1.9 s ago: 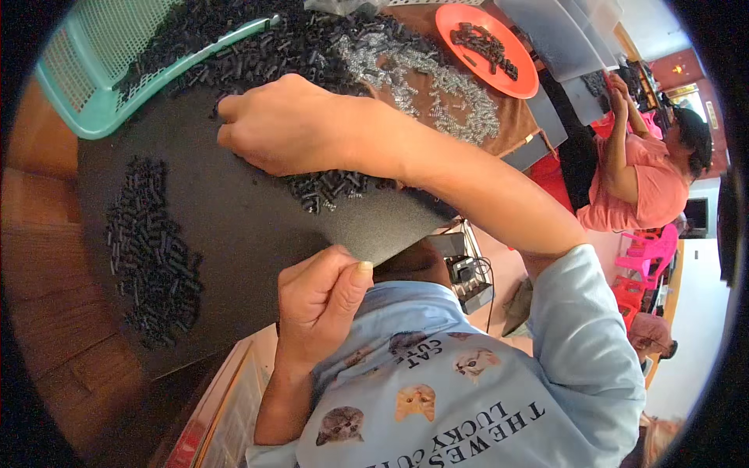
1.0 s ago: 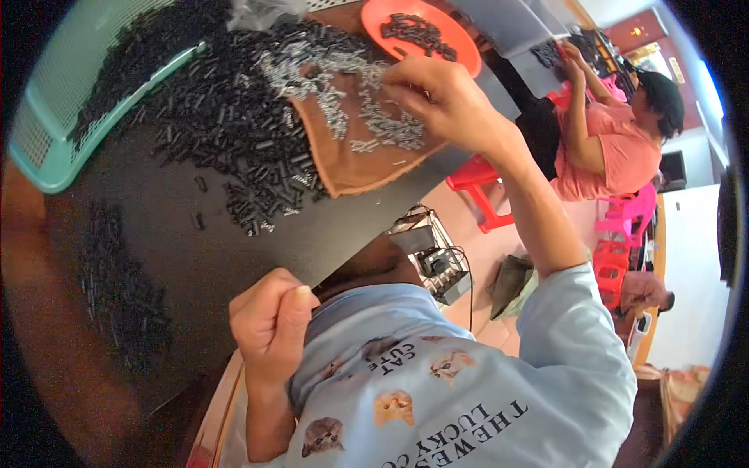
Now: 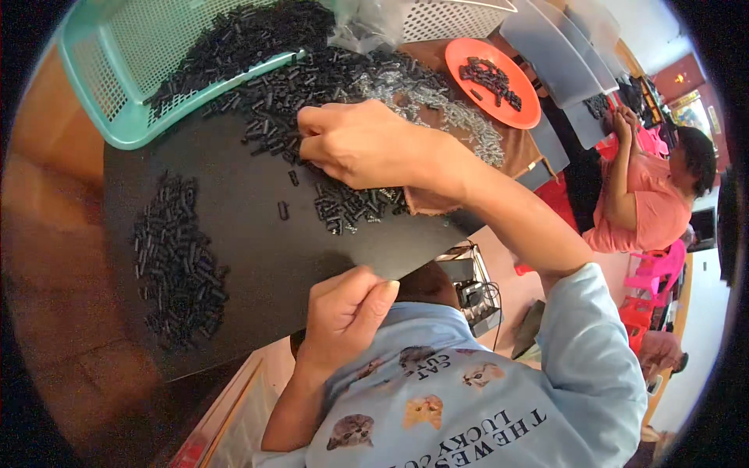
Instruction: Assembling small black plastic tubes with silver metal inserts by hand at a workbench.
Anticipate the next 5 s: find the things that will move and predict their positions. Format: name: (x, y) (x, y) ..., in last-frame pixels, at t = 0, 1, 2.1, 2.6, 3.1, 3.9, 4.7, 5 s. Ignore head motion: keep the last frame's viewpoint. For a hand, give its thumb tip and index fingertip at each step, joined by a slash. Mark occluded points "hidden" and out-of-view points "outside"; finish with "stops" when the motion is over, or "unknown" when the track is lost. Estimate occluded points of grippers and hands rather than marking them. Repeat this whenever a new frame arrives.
black plastic tube: (283, 211) (283, 211) (308, 211) (302, 256) (329, 254) (342, 250) (339, 246) (338, 245)
left hand: (392, 284)/(378, 298) (396, 284)/(383, 301) (295, 262)/(315, 263) (281, 255)/(304, 253) (304, 246)/(328, 247) (315, 240)/(341, 244) (303, 230)/(337, 252) (320, 234)/(337, 238)
right hand: (322, 161)/(321, 155) (303, 149)/(297, 143) (323, 223)/(318, 205) (344, 263)/(334, 244) (357, 261)/(354, 243) (371, 261)/(365, 242) (385, 260)/(383, 238) (480, 147)/(480, 139)

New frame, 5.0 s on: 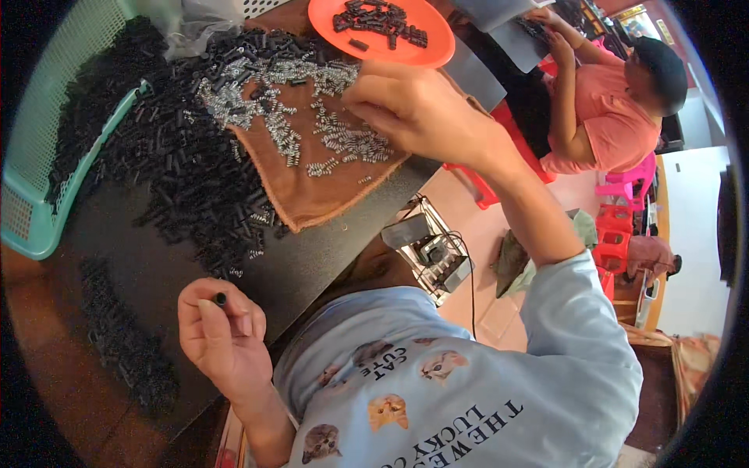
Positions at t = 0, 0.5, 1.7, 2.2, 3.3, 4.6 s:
black plastic tube: (220, 298) (213, 306) (208, 312) (215, 313) (218, 320) (239, 329)
black plastic plunger insert: hidden hidden hidden hidden (209, 330) (242, 333)
left hand: (191, 303)/(216, 292) (183, 305)/(217, 303) (184, 316)/(208, 304) (179, 318)/(209, 314) (188, 332)/(212, 319) (215, 336)/(238, 319)
right hand: (361, 116)/(360, 105) (345, 117)/(339, 106) (218, 326)/(202, 309) (145, 226)/(143, 216) (233, 323)/(218, 326) (265, 332)/(262, 335)

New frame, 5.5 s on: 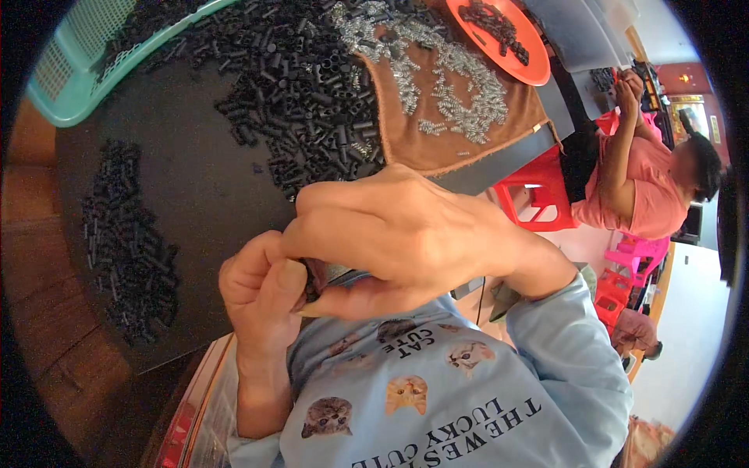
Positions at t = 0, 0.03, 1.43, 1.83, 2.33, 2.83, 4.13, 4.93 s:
black plastic tube: hidden hidden hidden hidden (246, 135) (268, 248) (269, 248) (264, 255)
left hand: (285, 262)/(303, 261) (287, 259)/(303, 263) (232, 250)/(287, 283) (237, 257)/(289, 290) (240, 253)/(294, 280) (231, 237)/(260, 214) (239, 243)/(270, 242) (236, 246)/(271, 252)
right hand: (327, 298)/(310, 254) (328, 296)/(315, 253) (454, 70)/(457, 66) (287, 137)/(274, 124) (267, 146)/(259, 125) (299, 254)/(258, 225) (374, 205)/(368, 182) (463, 88)/(453, 76)

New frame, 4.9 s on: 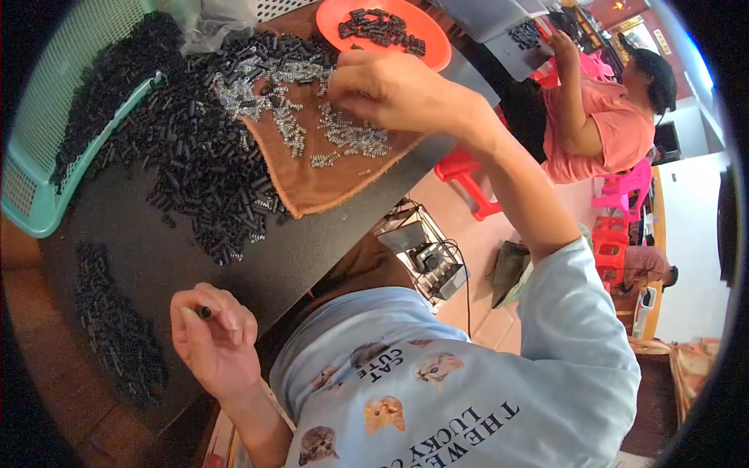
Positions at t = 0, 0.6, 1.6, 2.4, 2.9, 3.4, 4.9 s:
left hand: (179, 310)/(210, 309) (178, 309)/(208, 312) (175, 306)/(206, 308) (176, 303)/(197, 293) (179, 301)/(198, 292) (176, 305)/(198, 303) (171, 307)/(192, 306)
right hand: (350, 106)/(338, 99) (348, 111)/(337, 100) (321, 124)/(328, 111) (214, 289)/(211, 279) (203, 300)/(202, 290) (171, 225)/(168, 215) (171, 246)/(157, 233)

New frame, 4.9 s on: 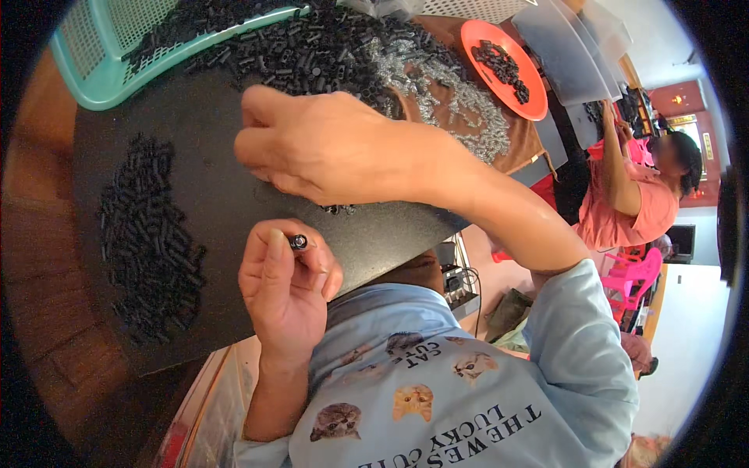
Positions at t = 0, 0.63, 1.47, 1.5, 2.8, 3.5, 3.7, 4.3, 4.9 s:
black plastic tube: (297, 242) (300, 239) (317, 243) (318, 243) (336, 248) (351, 260) (360, 263) (362, 278) (435, 178)
black plastic plunger insert: hidden (332, 230) (333, 242) (334, 242) (359, 246) (364, 263) (368, 266) (365, 293) hidden
left hand: (269, 236)/(297, 243) (272, 233)/(299, 236) (288, 240)/(316, 236) (290, 241)/(317, 235) (314, 243)/(335, 241) (321, 253)/(344, 252) (339, 261)/(348, 255) (298, 265)/(328, 278) (262, 246)/(319, 275)
right hand: (283, 174)/(274, 155) (352, 238)/(344, 227) (358, 247)/(365, 250) (356, 247)/(363, 250) (382, 253)/(384, 241) (393, 265)/(395, 264) (395, 272)/(397, 271) (373, 291)/(373, 256) (434, 195)/(458, 170)

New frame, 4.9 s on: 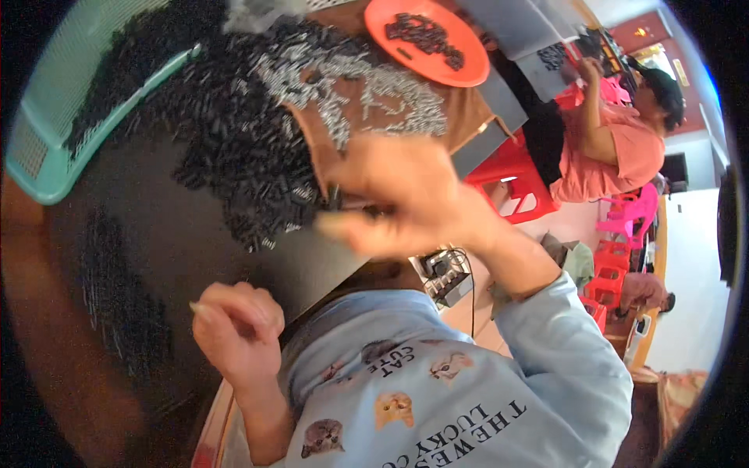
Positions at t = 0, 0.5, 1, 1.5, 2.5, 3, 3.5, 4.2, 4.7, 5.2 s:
black plastic tube: hidden hidden hidden hidden hidden (228, 261) (230, 280) (240, 303) (243, 299) (242, 295)
left hand: (186, 306)/(250, 316) (222, 315)/(270, 321) (283, 304)/(296, 316) (303, 306)/(303, 315) (311, 301)/(307, 311) (207, 291)/(231, 279) (209, 286)/(230, 271) (202, 297)/(230, 286) (211, 295)/(242, 292) (216, 293)/(245, 293)
right hand: (337, 215)/(358, 180) (393, 80)/(393, 74) (203, 170)/(196, 164) (219, 175)/(209, 172) (192, 199)/(185, 188) (248, 258)/(234, 246) (272, 278)/(262, 263) (274, 317)/(258, 293) (321, 258)/(311, 239) (386, 122)/(378, 112)

